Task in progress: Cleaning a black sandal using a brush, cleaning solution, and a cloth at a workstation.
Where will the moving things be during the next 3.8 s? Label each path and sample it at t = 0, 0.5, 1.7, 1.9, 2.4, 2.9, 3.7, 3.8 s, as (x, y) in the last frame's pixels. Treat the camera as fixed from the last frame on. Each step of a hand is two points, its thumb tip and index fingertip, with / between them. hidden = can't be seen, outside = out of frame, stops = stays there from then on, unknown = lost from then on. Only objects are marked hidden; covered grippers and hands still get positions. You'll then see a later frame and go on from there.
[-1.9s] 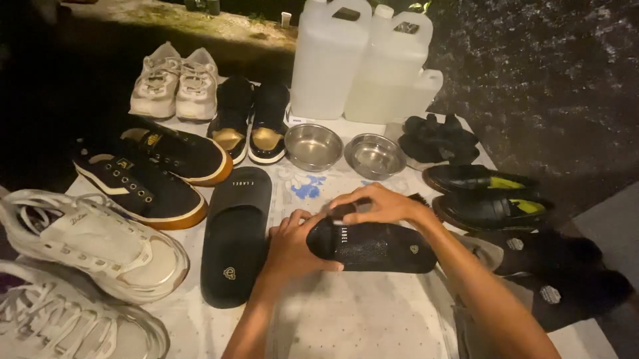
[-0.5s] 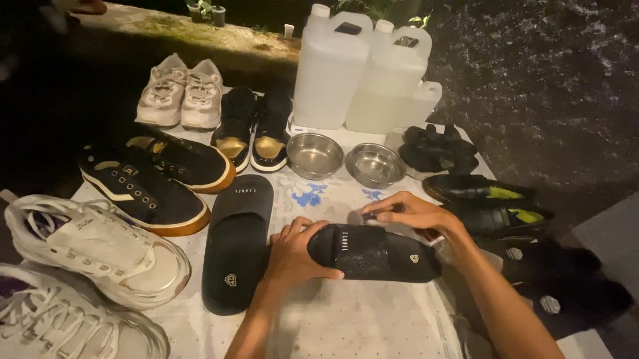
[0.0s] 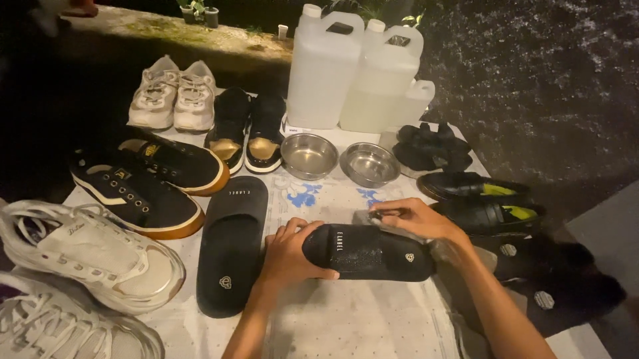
black brush with pale bristles: (381, 214) (377, 211) (381, 210) (372, 192) (357, 204) stops
grey cloth: (477, 277) (477, 277) (477, 277) (477, 277) (477, 277) (477, 298) (407, 283) (396, 263)
left hand: (338, 279)/(324, 224) (337, 278)/(325, 224) (337, 280)/(325, 225) (337, 280)/(324, 224) (337, 284)/(328, 228) (338, 280)/(329, 229) (341, 261)/(328, 228) (342, 256)/(328, 230)
right hand: (380, 219)/(369, 206) (380, 211)/(372, 209) (383, 209)/(373, 203) (382, 186)/(379, 177) (357, 222)/(358, 184) (448, 269)/(451, 249) (416, 283)/(427, 271) (390, 263)/(399, 255)

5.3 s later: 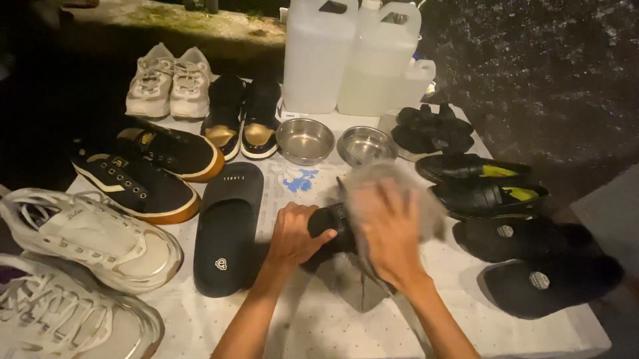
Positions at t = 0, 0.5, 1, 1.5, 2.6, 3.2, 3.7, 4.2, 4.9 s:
black slide sandal: (344, 231) (362, 231) (360, 233) (341, 241) (351, 239) (360, 242) (368, 245) (372, 245) (361, 240)
grey cloth: (384, 229) (371, 253) (379, 251) (368, 257) (371, 260) (380, 263) (388, 280) (380, 276) (375, 274)
left hand: (340, 231)/(317, 215) (337, 270)/(320, 217) (333, 272)/(318, 220) (331, 275)/(315, 221) (335, 275)/(324, 220) (335, 279)/(332, 216) (335, 279)/(335, 214) (340, 277)/(335, 215) (332, 258)/(331, 221)
right hand: (363, 223)/(360, 210) (340, 242)/(335, 228) (412, 199)/(404, 191) (321, 219)/(336, 218) (341, 225)/(332, 230) (347, 206)/(338, 211) (401, 232)/(405, 250) (368, 212)/(372, 237) (373, 280)/(356, 262)

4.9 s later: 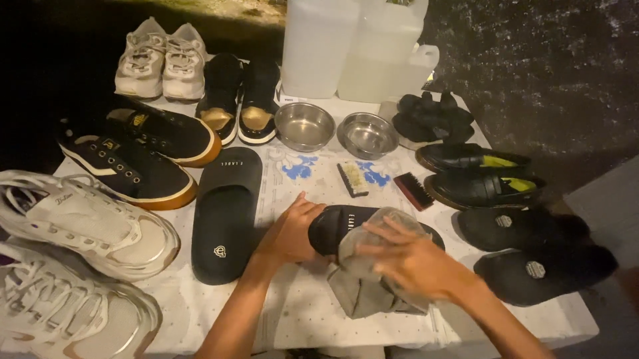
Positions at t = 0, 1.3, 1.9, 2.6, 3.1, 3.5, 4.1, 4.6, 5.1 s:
black slide sandal: (361, 229) (365, 234) (366, 236) (374, 240) (377, 240) (373, 236) (375, 234) (373, 241) (376, 239)
grey cloth: (377, 264) (378, 268) (384, 269) (385, 278) (394, 273) (391, 267) (397, 279) (397, 280) (394, 286)
left hand: (331, 247)/(331, 210) (338, 265)/(334, 206) (341, 265)/(338, 204) (337, 257)/(340, 203) (339, 257)/(342, 203) (342, 256)/(338, 200) (343, 257)/(334, 200) (340, 247)/(338, 206) (335, 249)/(336, 203)
right hand: (374, 270)/(356, 252) (361, 208)/(359, 216) (384, 284)/(362, 251) (399, 231)/(385, 222) (440, 217)/(425, 231) (362, 209)/(357, 208) (416, 231)/(429, 248) (415, 207)/(396, 174) (422, 231)/(416, 229)

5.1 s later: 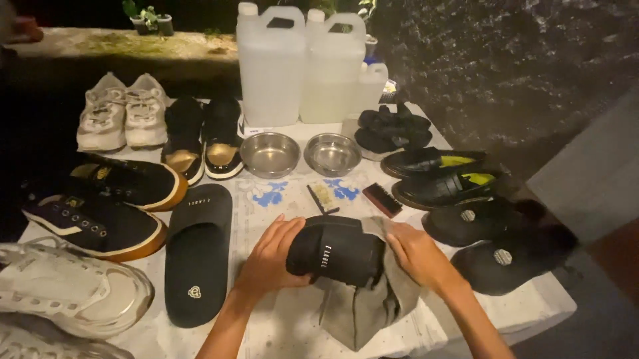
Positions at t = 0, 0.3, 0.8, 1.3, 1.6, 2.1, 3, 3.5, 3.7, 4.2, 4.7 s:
black slide sandal: (346, 251) (349, 247) (348, 244) (317, 278) (322, 273) (312, 243) (286, 203) (289, 193) (290, 194) (277, 193) (282, 198)
grey cloth: (371, 294) (377, 296) (375, 293) (380, 266) (373, 262) (383, 248) (352, 267) (360, 263) (364, 272) (353, 273) (363, 285)
left hand: (310, 268)/(303, 223) (309, 266)/(301, 222) (307, 250)/(305, 215) (330, 209)/(329, 210) (333, 277)/(349, 207) (311, 275)/(302, 193) (283, 204)/(242, 165) (294, 192)/(225, 171) (294, 193)/(222, 191) (294, 196)/(213, 201) (308, 210)/(224, 213)
right hand: (388, 237)/(384, 235) (418, 244)/(411, 237) (409, 232)/(409, 225) (357, 198)/(348, 197) (356, 184)/(349, 186) (410, 196)/(405, 164) (377, 267)/(374, 284) (359, 265)/(346, 265) (354, 271)/(372, 240) (352, 295)/(350, 290) (342, 285)/(356, 255)

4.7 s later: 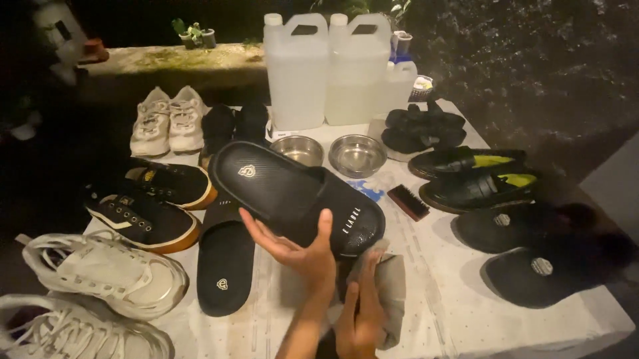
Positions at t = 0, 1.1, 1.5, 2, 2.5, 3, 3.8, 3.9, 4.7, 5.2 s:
black slide sandal: (298, 198) (325, 281) (343, 290) (346, 284) (355, 271) (333, 252) (321, 248) stops
black brush with pale bristles: (344, 197) (344, 197) (344, 197) (340, 196) (345, 160) (301, 136) (292, 155) stops
grey cloth: (379, 287) (428, 278) (452, 273) (455, 270) (455, 270) hidden hidden hidden hidden hidden
left hand: (322, 211)/(244, 212) (321, 286)/(342, 227) (338, 287)/(368, 264) (338, 312)/(372, 241) (329, 292)/(387, 258) (322, 277)/(351, 238) stops
right hand: (356, 285)/(372, 257) (437, 287)/(430, 273) (446, 266)/(452, 252) (338, 214)/(375, 208) (348, 153)/(362, 158) (295, 130)/(305, 133) (289, 164)/(304, 151) (289, 163)/(307, 151) (293, 166)/(312, 158) (295, 156)/(313, 151)

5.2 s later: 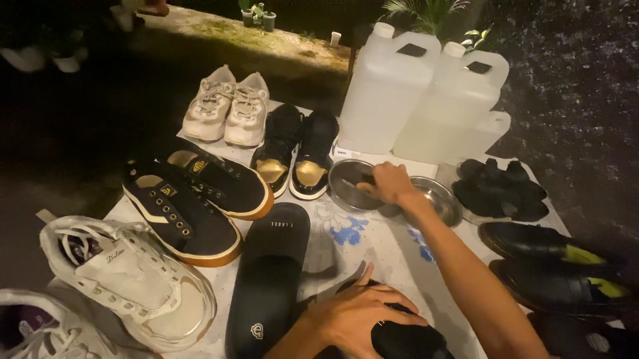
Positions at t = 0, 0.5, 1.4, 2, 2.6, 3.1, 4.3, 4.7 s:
black slide sandal: (393, 329) (393, 328) (397, 331) (398, 337) (396, 327) (405, 330) (396, 306) (393, 307)
black brush with pale bristles: (357, 185) (359, 184) (370, 167) (375, 171) (372, 173) (376, 172) (366, 168) (381, 157)
left hand: outside/(426, 328) outside/(428, 327) outside/(428, 326) outside/(426, 337) (398, 357)/(427, 330) (394, 356)/(414, 314) (393, 321)/(409, 283) (390, 322)/(407, 285)
right hand: (358, 186)/(379, 186) (359, 182)/(375, 180) (370, 179)/(375, 158) (377, 184)/(379, 158) (375, 188)/(374, 160) (373, 188)/(378, 160) (367, 179)/(367, 159) (377, 172)/(383, 146)

